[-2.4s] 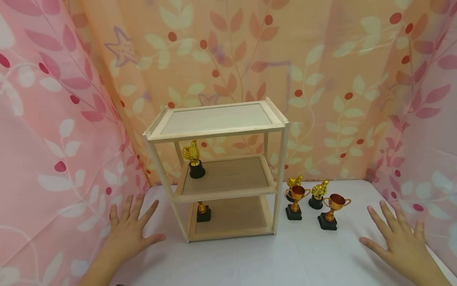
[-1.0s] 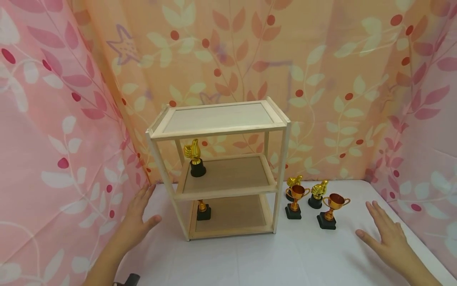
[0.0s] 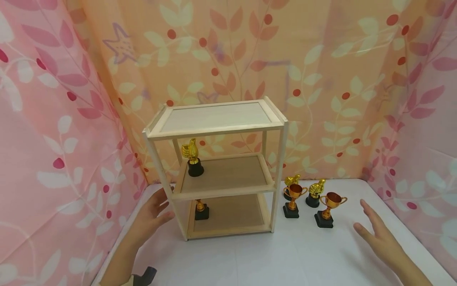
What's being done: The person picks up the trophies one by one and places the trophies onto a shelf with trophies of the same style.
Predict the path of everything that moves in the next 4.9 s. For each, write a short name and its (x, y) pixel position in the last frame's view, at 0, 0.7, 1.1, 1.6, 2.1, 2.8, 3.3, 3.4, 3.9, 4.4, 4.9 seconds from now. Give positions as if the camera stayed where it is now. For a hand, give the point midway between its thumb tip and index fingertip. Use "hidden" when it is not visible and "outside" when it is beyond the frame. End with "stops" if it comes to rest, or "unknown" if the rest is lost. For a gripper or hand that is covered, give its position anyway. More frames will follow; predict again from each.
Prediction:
bronze cup trophy with black square base: (328, 210) (328, 210) (328, 210) (328, 210) (328, 210) (328, 209) (328, 210) (329, 209) (335, 199) (336, 189) (331, 179)
left hand: (171, 200) (175, 205) (177, 208) stops
right hand: (359, 212) (350, 213) (345, 214) (339, 214) (335, 216) (329, 219) (327, 219) (327, 218) (334, 209) (333, 199) (326, 191)

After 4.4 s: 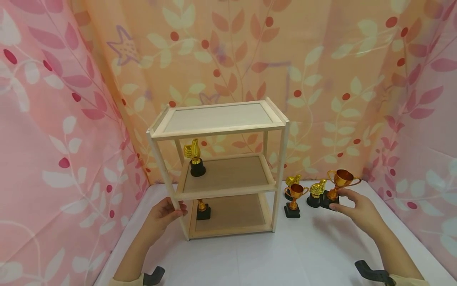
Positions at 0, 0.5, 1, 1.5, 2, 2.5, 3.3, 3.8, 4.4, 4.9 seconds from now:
bronze cup trophy with black square base: (336, 189) (331, 178) (322, 173) (317, 171) (299, 179) (273, 190) (248, 203) (236, 219) (232, 220) (229, 215)
right hand: (333, 199) (327, 190) (317, 187) (310, 186) (292, 196) (270, 206) (246, 217) (236, 230) (232, 231) (230, 224)

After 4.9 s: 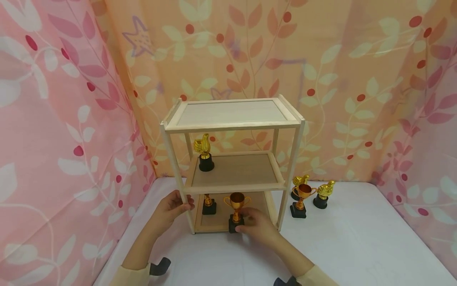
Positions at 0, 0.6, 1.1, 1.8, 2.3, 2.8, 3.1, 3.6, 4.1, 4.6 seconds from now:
bronze cup trophy with black square base: (236, 211) (232, 205) (230, 203) stops
right hand: (236, 221) (232, 211) (230, 207) (229, 206) (228, 206) (228, 205) (229, 204) (235, 204) (236, 208) (238, 213)

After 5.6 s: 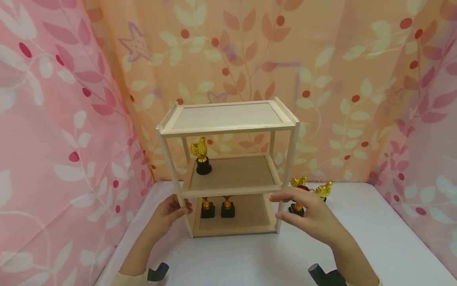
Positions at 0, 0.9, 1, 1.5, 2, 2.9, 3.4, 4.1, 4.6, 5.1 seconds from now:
right hand: (275, 210) (308, 184) (310, 182) (311, 183) (311, 189) (308, 204) (305, 210) (302, 211) stops

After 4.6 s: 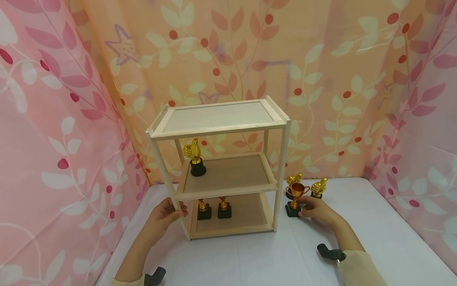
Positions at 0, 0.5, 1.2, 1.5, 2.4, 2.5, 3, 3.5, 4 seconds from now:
bronze cup trophy with black square base: (295, 199) (294, 199) (295, 197) (296, 195) (301, 180) (302, 177) (308, 170) (316, 164) (317, 166)
right hand: (297, 209) (297, 208) (298, 207) (299, 204) (302, 190) (303, 188) (307, 184) (316, 180) (316, 183)

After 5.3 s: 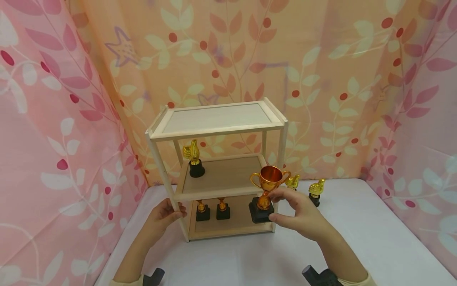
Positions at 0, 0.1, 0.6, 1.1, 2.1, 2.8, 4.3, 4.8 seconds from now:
bronze cup trophy with black square base: (266, 193) (263, 195) (249, 204) (240, 211) (232, 221) (239, 214) (243, 206) (243, 208)
right hand: (269, 209) (265, 210) (252, 217) (243, 222) (236, 230) (241, 223) (246, 210) (247, 212)

